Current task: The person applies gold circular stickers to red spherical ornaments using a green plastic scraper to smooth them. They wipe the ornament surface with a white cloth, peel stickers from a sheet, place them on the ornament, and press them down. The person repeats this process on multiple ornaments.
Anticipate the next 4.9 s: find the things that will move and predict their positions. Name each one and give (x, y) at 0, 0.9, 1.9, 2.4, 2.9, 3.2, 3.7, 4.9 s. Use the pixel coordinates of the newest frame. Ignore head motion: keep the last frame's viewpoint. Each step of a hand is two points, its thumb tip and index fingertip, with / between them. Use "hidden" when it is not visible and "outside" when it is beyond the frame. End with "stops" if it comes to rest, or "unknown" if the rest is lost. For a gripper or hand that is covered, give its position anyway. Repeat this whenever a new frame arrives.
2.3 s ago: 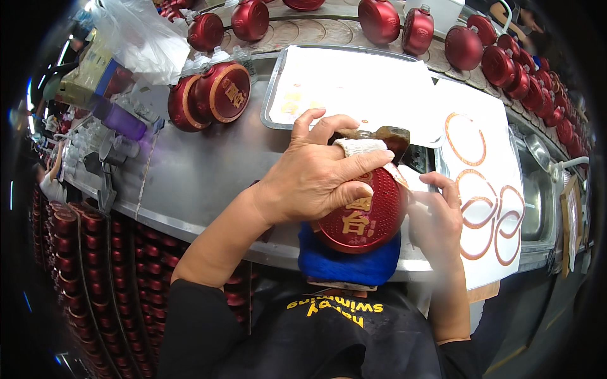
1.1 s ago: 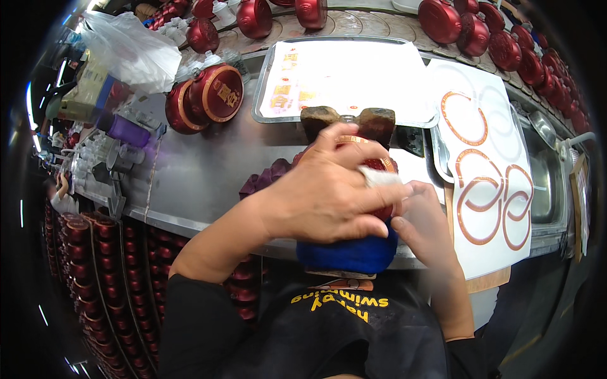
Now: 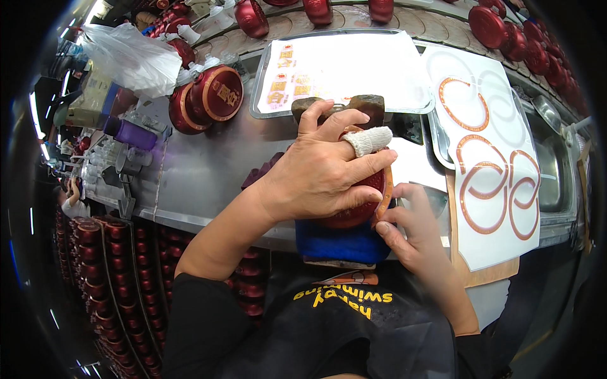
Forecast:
gold ring sticker: (381, 185) (339, 166) (338, 172) stops
left hand: (379, 197)/(385, 159) (373, 243)/(369, 210) (373, 218)/(374, 208) (364, 224)/(362, 217) (367, 233)/(359, 225) (367, 234)/(363, 222) (356, 227)/(360, 220) (316, 217)/(311, 215)
right hand: (380, 229)/(381, 223) (410, 219)/(402, 201) (405, 212)/(393, 171) (404, 208)/(384, 171) (406, 201)/(384, 162) (407, 200)/(382, 163) (408, 208)/(384, 171) (392, 232)/(366, 207)

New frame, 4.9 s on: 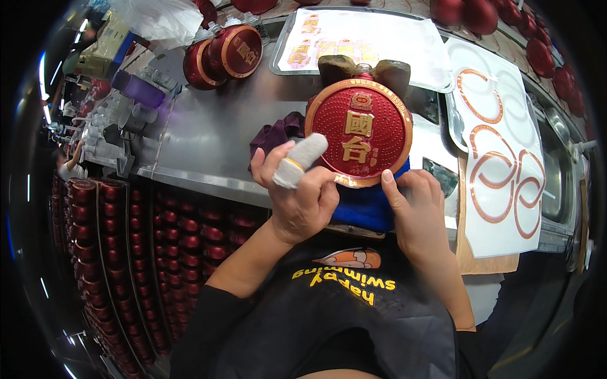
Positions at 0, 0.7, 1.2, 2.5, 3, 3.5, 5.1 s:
green plastic scraper: (440, 176) (440, 176) hidden hidden hidden hidden (402, 175)
left hand: (329, 177)/(325, 173) (345, 179)/(319, 163) (362, 182)/(297, 125) (359, 178)/(309, 119) (368, 187)/(304, 121) (356, 177)/(306, 121) (354, 220)/(347, 166)
right hand: (402, 205)/(381, 173) (398, 205)/(392, 168) (373, 182)/(423, 129) (378, 180)/(424, 126) (387, 178)/(422, 127) (385, 179)/(424, 126) (398, 181)/(408, 166)

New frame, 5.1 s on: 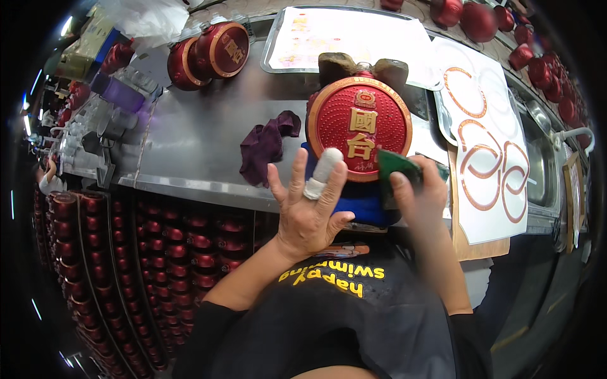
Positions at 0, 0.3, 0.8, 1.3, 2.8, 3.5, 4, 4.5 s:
green plastic scraper: (398, 171) (419, 150) (422, 151) (421, 149) (432, 150) (431, 139) (439, 149) (443, 156)
purple cloth: (267, 146) (267, 146) (267, 146) (267, 146) (267, 146) (311, 132) (360, 120) (363, 122)
left hand: (357, 217)/(348, 163) (353, 183)/(296, 125) (350, 178)/(301, 122) (385, 237)/(387, 185) (327, 189)/(327, 157) (337, 108)/(326, 99) (383, 179)/(378, 172) (374, 144)/(381, 114)
right hand: (397, 176)/(406, 161) (413, 155)/(419, 142) (417, 154)/(423, 139) (416, 152)/(419, 141) (433, 146)/(428, 128) (429, 139)/(423, 133) (446, 142)/(443, 129) (439, 164)/(440, 153)

